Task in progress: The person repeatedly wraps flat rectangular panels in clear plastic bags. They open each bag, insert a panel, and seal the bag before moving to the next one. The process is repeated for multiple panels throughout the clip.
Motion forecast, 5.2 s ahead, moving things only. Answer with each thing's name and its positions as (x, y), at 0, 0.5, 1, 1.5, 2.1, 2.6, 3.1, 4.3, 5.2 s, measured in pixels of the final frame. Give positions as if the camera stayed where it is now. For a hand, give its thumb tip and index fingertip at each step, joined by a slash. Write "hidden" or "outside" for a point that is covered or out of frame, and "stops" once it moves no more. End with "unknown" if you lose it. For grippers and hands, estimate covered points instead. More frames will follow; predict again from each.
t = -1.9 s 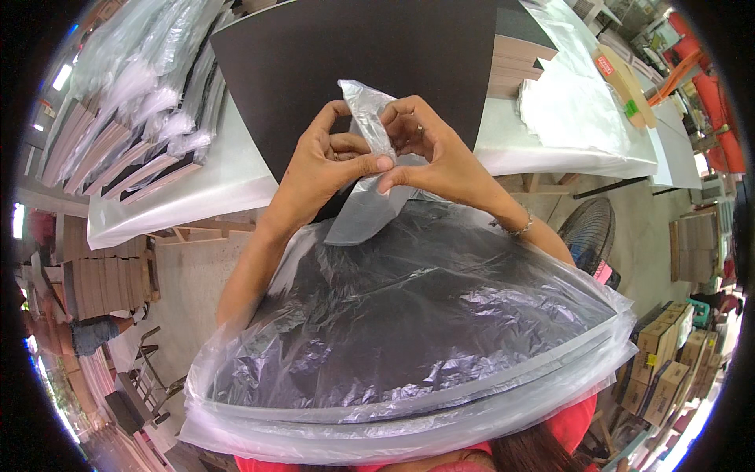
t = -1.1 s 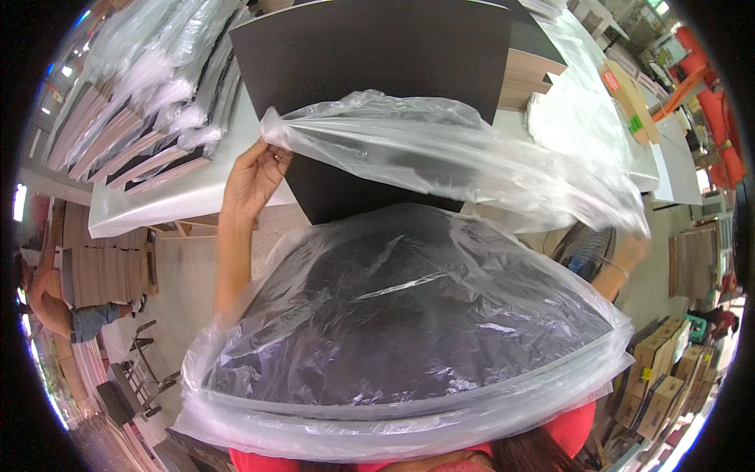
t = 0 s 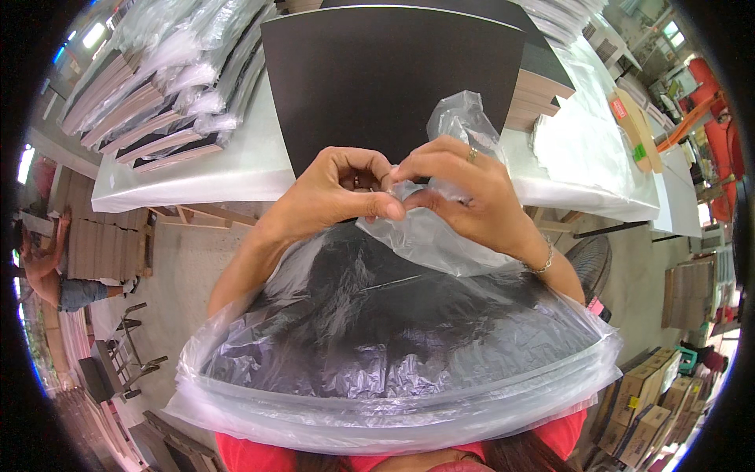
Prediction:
clear plastic bag: (436, 224) (433, 224) (378, 238) (401, 221) (417, 224) (416, 222) (411, 183) (412, 168) (365, 157)
left hand: (403, 212)/(391, 196) (391, 192)/(392, 185) (408, 197)/(408, 169) (399, 205)/(394, 160) (408, 225)/(406, 166) (404, 221)/(405, 174) (408, 166)/(409, 154) (256, 165)/(280, 151) (221, 126)/(240, 104)
right hand: (417, 202)/(405, 177) (434, 206)/(436, 196) (440, 189)/(445, 174) (438, 188)/(440, 172) (432, 215)/(434, 206) (422, 208)/(417, 202) (444, 186)/(431, 170) (552, 127)/(522, 137) (502, 158)/(476, 178)

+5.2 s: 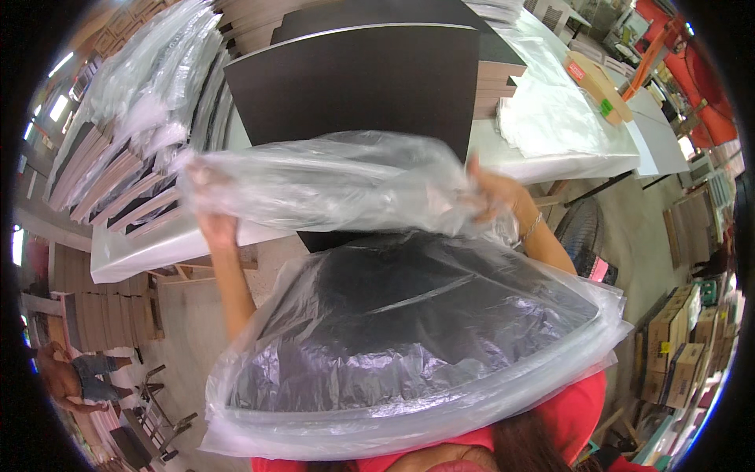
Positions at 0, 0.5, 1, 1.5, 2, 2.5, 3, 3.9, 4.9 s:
clear plastic bag: (336, 183) (355, 169) (353, 66) (329, 87) (341, 129) (410, 96) (416, 288) (407, 306) (407, 306)
clear plastic bag: hidden hidden (472, 153) (477, 154) (475, 179) (483, 175) (484, 197) (439, 160) (404, 161)
black and white flat panel: (360, 112) (360, 112) (360, 112) (348, 148) (353, 173) (398, 159) (412, 291) (407, 306) (407, 306)
left hand: (199, 183)/(211, 159) (221, 196)/(236, 182) (231, 116)/(230, 95) (191, 157)/(196, 101) (200, 186)/(198, 139) (176, 174)/(184, 133) (266, 275)/(267, 234) (431, 167)/(436, 167) (352, 127)/(355, 139)
right hand: (469, 149)/(449, 175) (487, 159)/(465, 159) (507, 66)/(502, 42) (536, 83)/(516, 46) (537, 109)/(523, 73) (545, 100)/(529, 80) (522, 218)/(514, 211) (435, 153)/(405, 87) (417, 163)/(395, 117)

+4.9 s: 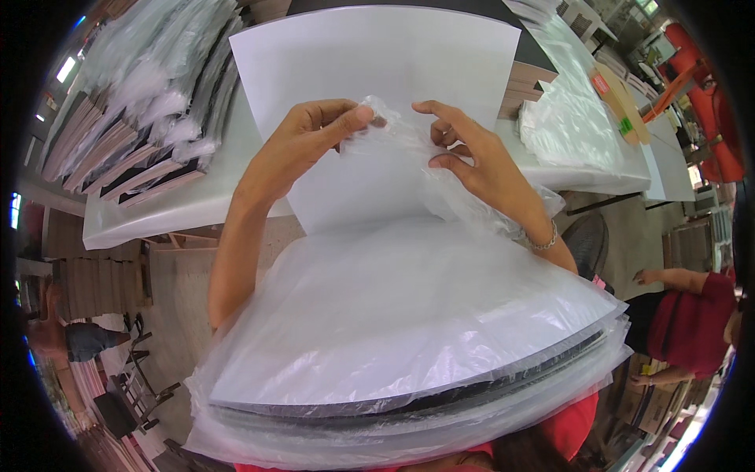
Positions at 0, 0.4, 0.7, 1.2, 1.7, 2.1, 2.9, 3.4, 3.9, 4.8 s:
clear plastic bag: (425, 159) (437, 175) (436, 194) (436, 204) (449, 186) (456, 193) (358, 166) (334, 157) (373, 42) (369, 166)
black and white flat panel: (377, 100) (377, 100) (377, 100) (377, 100) (377, 100) (377, 100) (377, 100) (377, 100) (375, 116) (370, 185)
left hand: (373, 116)/(373, 128) (401, 140)/(396, 150) (408, 162)/(400, 164) (412, 181)/(402, 176) (403, 154)/(412, 145) (420, 194)/(423, 216) (191, 131)/(213, 104) (166, 149)/(173, 124) (216, 79)/(223, 44) (210, 181)/(235, 149)
right hand: (437, 162)/(421, 110) (436, 145)/(418, 111) (432, 152)/(414, 118) (433, 170)/(431, 165) (467, 154)/(455, 145) (516, 123)/(473, 119) (512, 209)/(462, 209) (523, 151)/(473, 155) (540, 72)/(534, 41) (532, 162)/(518, 149)

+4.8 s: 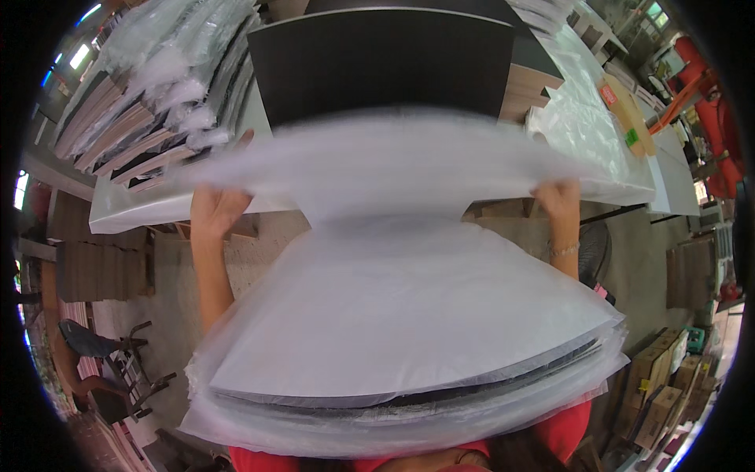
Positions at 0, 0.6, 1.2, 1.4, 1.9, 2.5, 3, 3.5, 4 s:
clear plastic bag: (383, 153) (412, 319) (401, 313) stops
clear plastic bag: hidden hidden hidden (585, 139) (498, 161) (478, 181) (412, 164) (407, 177) (403, 171)
black and white flat panel: (383, 171) (412, 319) (401, 313) stops
left hand: (228, 161)/(255, 134) (302, 225)/(297, 211) (240, 167)/(243, 162) (259, 124)/(265, 119) (449, 178)/(457, 153) (391, 164)/(393, 152) (373, 157)/(379, 118) (381, 147)/(376, 134) (379, 149)/(376, 155)
right hand: (541, 168)/(528, 155) (488, 210)/(491, 204) (571, 130)/(573, 133) (600, 121)/(600, 122) (535, 115)/(538, 100) (606, 125)/(612, 122) (440, 106)/(442, 75) (451, 93)/(450, 73) (421, 127)/(415, 99)

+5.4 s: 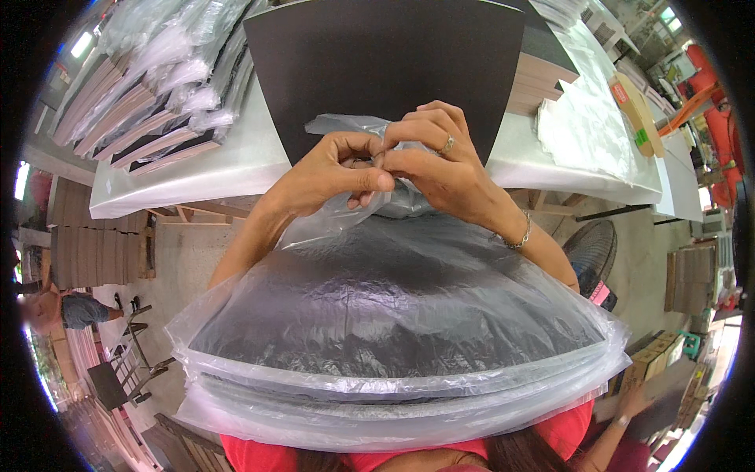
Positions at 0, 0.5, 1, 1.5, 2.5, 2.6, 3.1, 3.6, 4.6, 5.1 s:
clear plastic bag: (372, 177) (354, 183) (370, 176) (344, 154) (396, 45) (392, 31) (384, 36) (429, 69) (402, 274) (409, 275)
black and white flat panel: (383, 85) (383, 85) (383, 85) (383, 85) (383, 85) (383, 85) (391, 111) (411, 136) (401, 274) (409, 275)
left hand: (392, 182)/(384, 176) (354, 159)/(351, 162) (375, 134)/(380, 112) (199, 122)/(235, 103) (241, 90)/(242, 64) (238, 67)/(242, 34) (206, 96)/(224, 39) (190, 130)/(187, 73) (299, 219)/(297, 212) (207, 204)/(217, 179)
right hand: (396, 174)/(387, 162) (448, 167)/(446, 158) (454, 180)/(438, 173) (502, 187)/(463, 169) (549, 70)/(543, 57) (532, 63)/(531, 42) (579, 82)/(560, 36) (591, 102)/(589, 68) (481, 198)/(481, 188) (548, 125)/(558, 122)

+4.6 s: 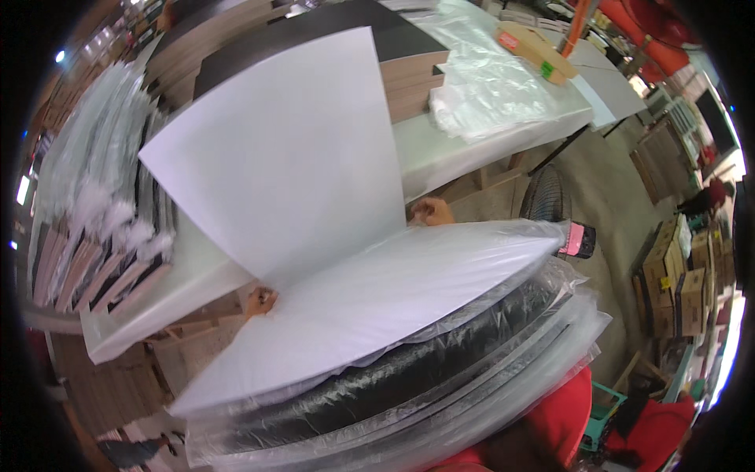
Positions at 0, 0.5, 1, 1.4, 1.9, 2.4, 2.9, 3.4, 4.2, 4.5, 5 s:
clear plastic bag: hidden hidden (460, 111) (459, 112) (440, 98) (380, 172) (278, 203) (301, 191) (305, 209) (292, 212) (280, 227)
left hand: (270, 295)/(266, 289) (177, 315)/(177, 292) (252, 288)/(249, 274) (207, 319)/(203, 295) (254, 205)/(232, 132) (272, 201)/(276, 185) (213, 188)/(228, 162) (229, 198)/(230, 190) (268, 216)/(273, 221) (285, 233)/(287, 235) (275, 243)/(271, 241)
right hand: (425, 209)/(420, 200) (459, 112)/(467, 104) (463, 111)/(468, 111) (465, 109)/(471, 104) (435, 59)/(430, 50) (495, 45)/(500, 31) (301, 163)/(285, 117) (341, 112)/(334, 83) (301, 185)/(280, 168) (303, 230)/(274, 213) (306, 240)/(300, 231)

